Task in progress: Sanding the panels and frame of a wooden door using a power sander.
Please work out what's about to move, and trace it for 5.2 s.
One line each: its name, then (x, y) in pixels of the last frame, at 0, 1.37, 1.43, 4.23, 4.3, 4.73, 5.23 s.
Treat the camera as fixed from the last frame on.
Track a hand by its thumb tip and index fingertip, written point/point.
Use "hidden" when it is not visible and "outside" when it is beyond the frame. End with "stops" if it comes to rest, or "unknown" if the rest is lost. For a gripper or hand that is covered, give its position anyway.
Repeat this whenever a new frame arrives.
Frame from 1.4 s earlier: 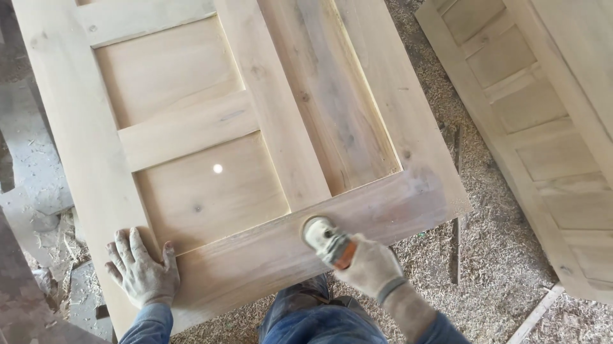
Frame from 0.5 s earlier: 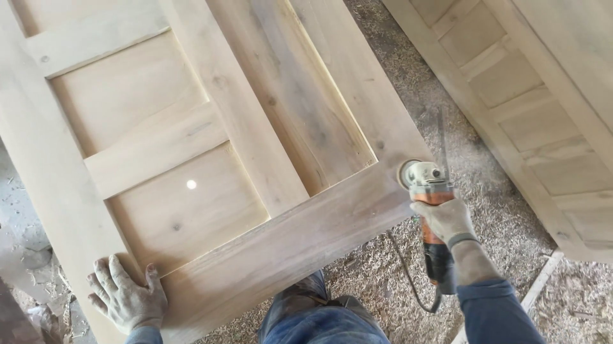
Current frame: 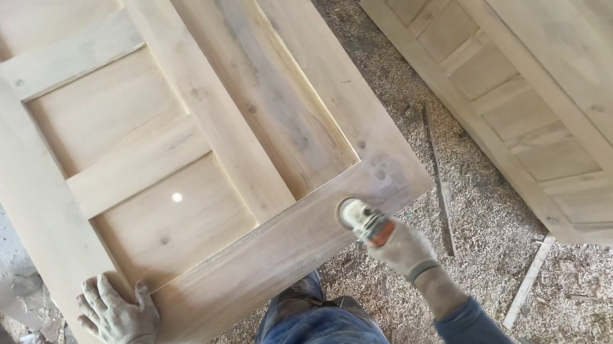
orange and silver power sander (angle grinder): (377, 230) (331, 227) (346, 216) (396, 222) (410, 216) (408, 230) (355, 260)
right hand: (366, 248)/(376, 231) (326, 249)/(337, 230) (339, 239)/(350, 221) (383, 245)/(392, 229) (394, 238)/(405, 223) (391, 238)/(401, 232) (348, 276)/(358, 261)

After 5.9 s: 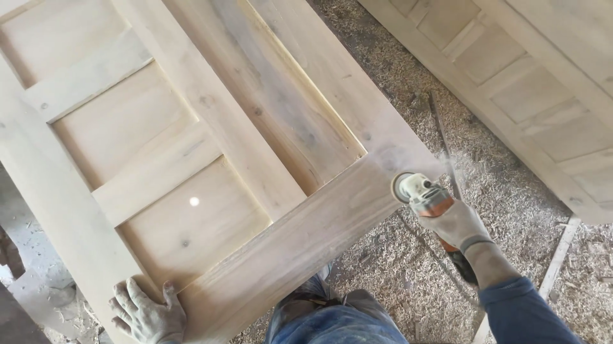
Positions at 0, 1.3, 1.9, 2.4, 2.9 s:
orange and silver power sander (angle grinder): (436, 208) (380, 251) (370, 246) (273, 290) (392, 197)
left hand: (169, 276)/(126, 278) (171, 279)/(125, 280) (170, 278)/(124, 280) (164, 286)/(124, 282) (165, 288)/(123, 287)
right hand: (419, 225)/(433, 217) (372, 270)/(383, 250) (358, 264)/(371, 253) (283, 309)/(294, 281) (377, 216)/(393, 204)

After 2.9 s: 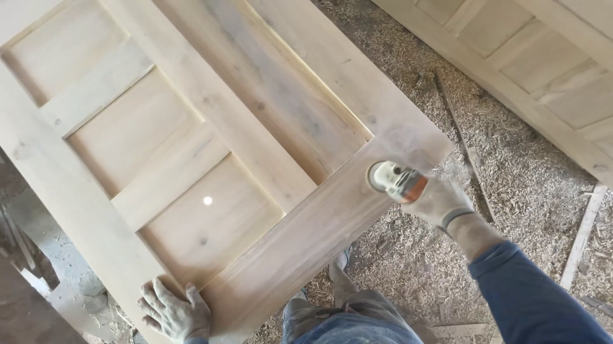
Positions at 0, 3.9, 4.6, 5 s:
orange and silver power sander (angle grinder): (412, 188) (354, 53) (416, 135) (464, 170)
left hand: (190, 281)/(151, 280) (391, 134)/(377, 139) (435, 75)/(420, 130) (465, 113)/(457, 160)
right hand: (397, 207)/(412, 196) (371, 58)/(357, 62) (440, 136)/(412, 132) (489, 166)/(455, 163)

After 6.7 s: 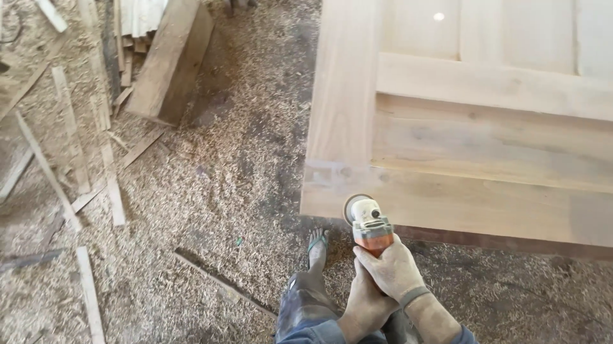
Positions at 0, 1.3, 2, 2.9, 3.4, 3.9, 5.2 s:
orange and silver power sander (angle grinder): (374, 239) (547, 273) (442, 248) (358, 226) (449, 242) (499, 242) (380, 221)
left hand: (409, 295)/(374, 253) (593, 341)/(548, 287) (478, 316)/(444, 261) (406, 268)/(378, 237) (501, 300)/(462, 256) (517, 311)/(483, 261) (431, 262)/(403, 235)
right hand: (357, 251)/(374, 242) (520, 279)/(531, 281) (424, 255)/(435, 253) (343, 242)/(367, 229) (429, 253)/(449, 249) (478, 243)/(483, 251) (365, 235)/(385, 226)

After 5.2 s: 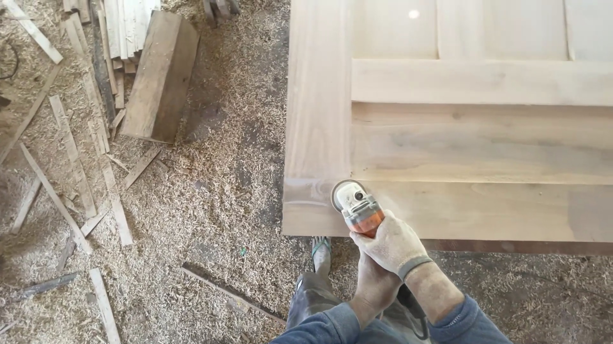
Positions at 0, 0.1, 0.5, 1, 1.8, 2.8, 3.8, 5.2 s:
orange and silver power sander (angle grinder): (367, 221) (379, 220) (433, 219) (502, 221) (345, 205) (441, 235) (557, 238) outside
left hand: (417, 260)/(391, 233) (428, 263)/(402, 235) (483, 271)/(447, 234) (526, 283)/(489, 236) (380, 255)/(351, 217) (494, 276)/(472, 255) (612, 310)/(569, 262) (335, 161)/(307, 141)
right hand: (352, 236)/(374, 224) (363, 236)/(385, 225) (414, 233)/(434, 226) (479, 221)/(488, 230) (328, 216)/(343, 211) (428, 253)/(439, 238) (531, 247)/(542, 250) (597, 239)/(608, 245)

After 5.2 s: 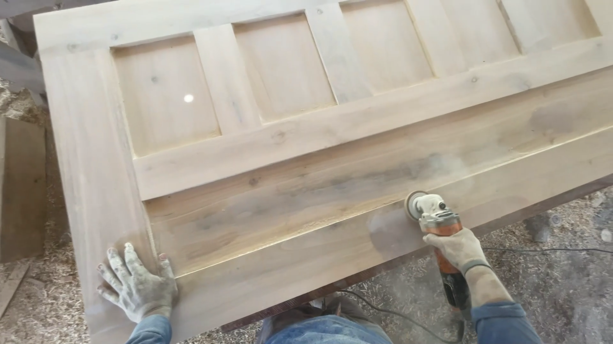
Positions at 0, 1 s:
orange and silver power sander (angle grinder): (443, 232) (300, 264)
right hand: (426, 242)/(441, 241) (301, 281)/(310, 264)

